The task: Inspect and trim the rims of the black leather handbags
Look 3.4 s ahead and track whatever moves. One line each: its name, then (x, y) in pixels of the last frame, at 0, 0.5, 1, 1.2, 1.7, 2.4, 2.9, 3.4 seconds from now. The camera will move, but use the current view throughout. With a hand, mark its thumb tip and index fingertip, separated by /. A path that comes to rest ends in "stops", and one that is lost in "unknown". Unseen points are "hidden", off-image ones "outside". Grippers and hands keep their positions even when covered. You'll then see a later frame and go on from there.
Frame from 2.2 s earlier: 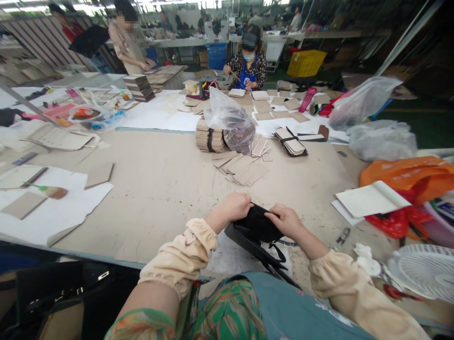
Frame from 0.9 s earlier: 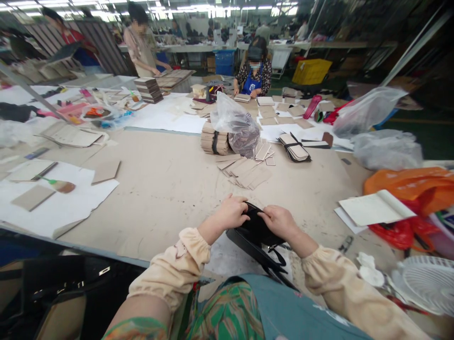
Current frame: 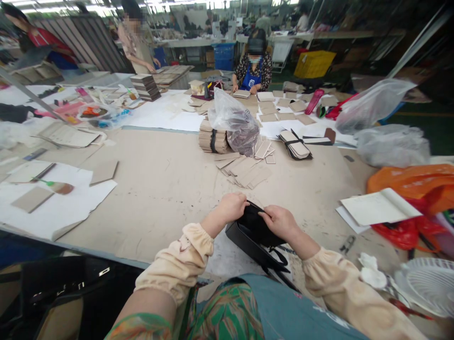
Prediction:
black leather handbag: (255, 238) (256, 238) (257, 237) (257, 239) (256, 239) (266, 240) (266, 238) (264, 236)
left hand: (248, 203)/(244, 204) (249, 201)/(245, 202) (249, 201)/(245, 202) (248, 202)/(245, 203) (249, 208)/(247, 199) (250, 211)/(253, 202) (254, 206)/(257, 202) (256, 202)/(256, 203)

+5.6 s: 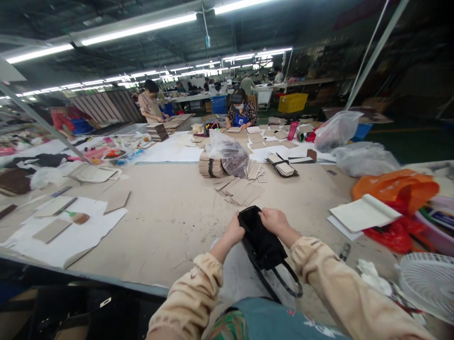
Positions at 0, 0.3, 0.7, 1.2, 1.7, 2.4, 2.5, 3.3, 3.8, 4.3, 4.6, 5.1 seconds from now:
black leather handbag: (261, 241) (251, 244) (261, 259) (256, 258) (257, 257) (260, 255) stops
left hand: (242, 230)/(238, 212) (233, 229)/(237, 210) (248, 234)/(248, 220) (247, 227)/(247, 224) (250, 232)/(250, 227) (255, 226)/(255, 226) (256, 226)/(255, 226) (256, 224)/(255, 225) stops
right hand: (259, 213)/(262, 217) (262, 220)/(265, 223) (266, 229)/(268, 232) (261, 230)/(263, 232) (264, 229)/(266, 232) (265, 229)/(268, 234) (265, 229)/(268, 234) (261, 223)/(264, 226) stops

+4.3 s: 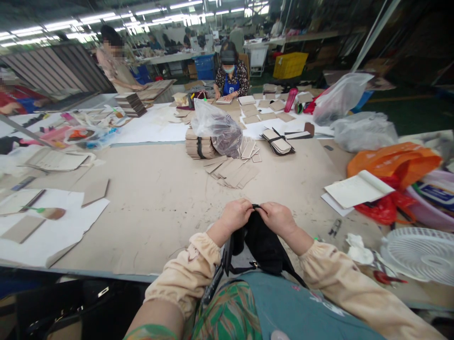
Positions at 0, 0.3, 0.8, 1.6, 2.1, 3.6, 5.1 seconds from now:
left hand: (252, 210)/(251, 211) (253, 212)/(251, 210) (251, 213)/(250, 210) (250, 210)/(249, 211) (249, 209)/(248, 211) (251, 208)/(250, 202) (252, 205)/(248, 196)
right hand: (259, 209)/(262, 212) (259, 209)/(263, 213) (260, 208)/(264, 213) (260, 208)/(263, 213) (256, 210)/(255, 205) (257, 206)/(256, 207) (258, 207)/(256, 202)

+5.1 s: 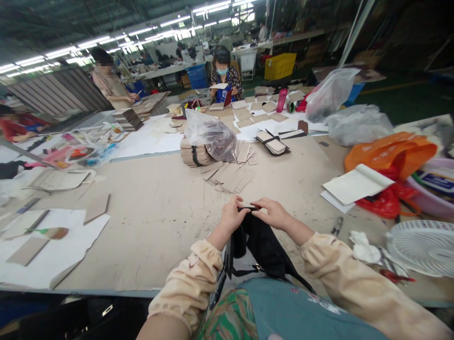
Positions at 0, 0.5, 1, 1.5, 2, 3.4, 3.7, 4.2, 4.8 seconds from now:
black leather handbag: (258, 244) (258, 245) (258, 244) (258, 246) (257, 245) (255, 245) (262, 262) stops
left hand: (248, 210)/(243, 201) (249, 210)/(244, 202) (249, 211)/(246, 203) (246, 211)/(246, 203) (249, 211)/(248, 205) (247, 215)/(244, 209) (271, 230)/(273, 221) (275, 247)/(283, 248) (287, 274)/(288, 280)
right hand: (253, 212)/(251, 207) (249, 206)/(250, 209) (265, 198)/(267, 208) (250, 208)/(247, 209) (266, 205)/(266, 212) (275, 215)/(275, 201) (284, 224)/(270, 199) (278, 242)/(263, 208) (294, 275)/(262, 225)

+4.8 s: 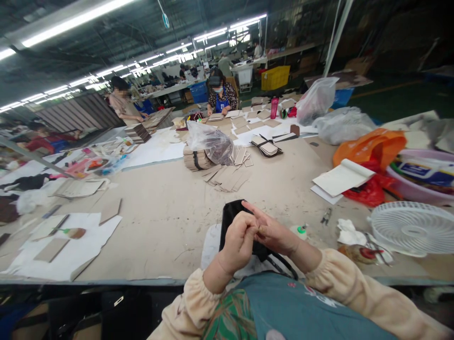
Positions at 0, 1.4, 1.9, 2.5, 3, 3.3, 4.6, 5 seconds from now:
black leather handbag: (248, 238) (248, 238) (248, 238) (248, 238) (248, 238) (248, 238) (239, 232) (246, 229)
small crumpled white cloth: hidden (338, 262) (320, 259) (338, 260) (339, 276) (326, 258) hidden (297, 253)
left hand: (255, 229)/(257, 235) (319, 280)/(311, 280) (327, 294)/(324, 299) (326, 270)/(326, 276) (364, 304)/(366, 316) (297, 273)/(296, 272) (227, 215)/(222, 205) (231, 215)/(229, 215)
right hand: (260, 228)/(243, 204) (363, 303)/(345, 279) (330, 281)/(322, 268) (347, 271)/(335, 254) (345, 276)/(335, 271) (332, 258)/(324, 253) (235, 203)/(237, 205) (242, 201)/(242, 201)

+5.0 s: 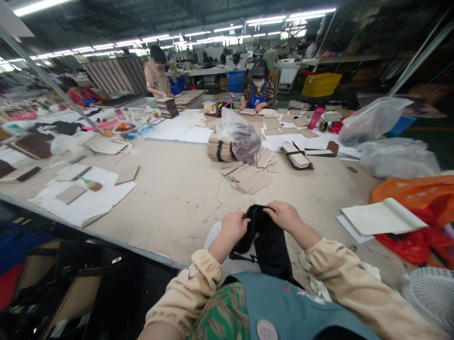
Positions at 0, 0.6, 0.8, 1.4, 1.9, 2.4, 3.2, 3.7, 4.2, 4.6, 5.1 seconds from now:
left hand: (248, 220)/(246, 218) (249, 214)/(248, 212) (248, 213)/(248, 211) (248, 211)/(247, 212) (249, 210)/(246, 213) (250, 206)/(247, 210) (251, 205)/(248, 209) (252, 205)/(248, 209) (251, 203)/(248, 206) (253, 203)/(253, 200) (254, 203)/(251, 205)
right hand: (265, 209)/(264, 208) (255, 209)/(253, 209) (254, 208)/(253, 208) (252, 206)/(252, 206) (253, 205)/(252, 206) (258, 205)/(254, 195) (258, 205)/(254, 199) (258, 204)/(254, 202) (256, 202)/(256, 204) (262, 207)/(259, 203) (263, 205)/(261, 203)

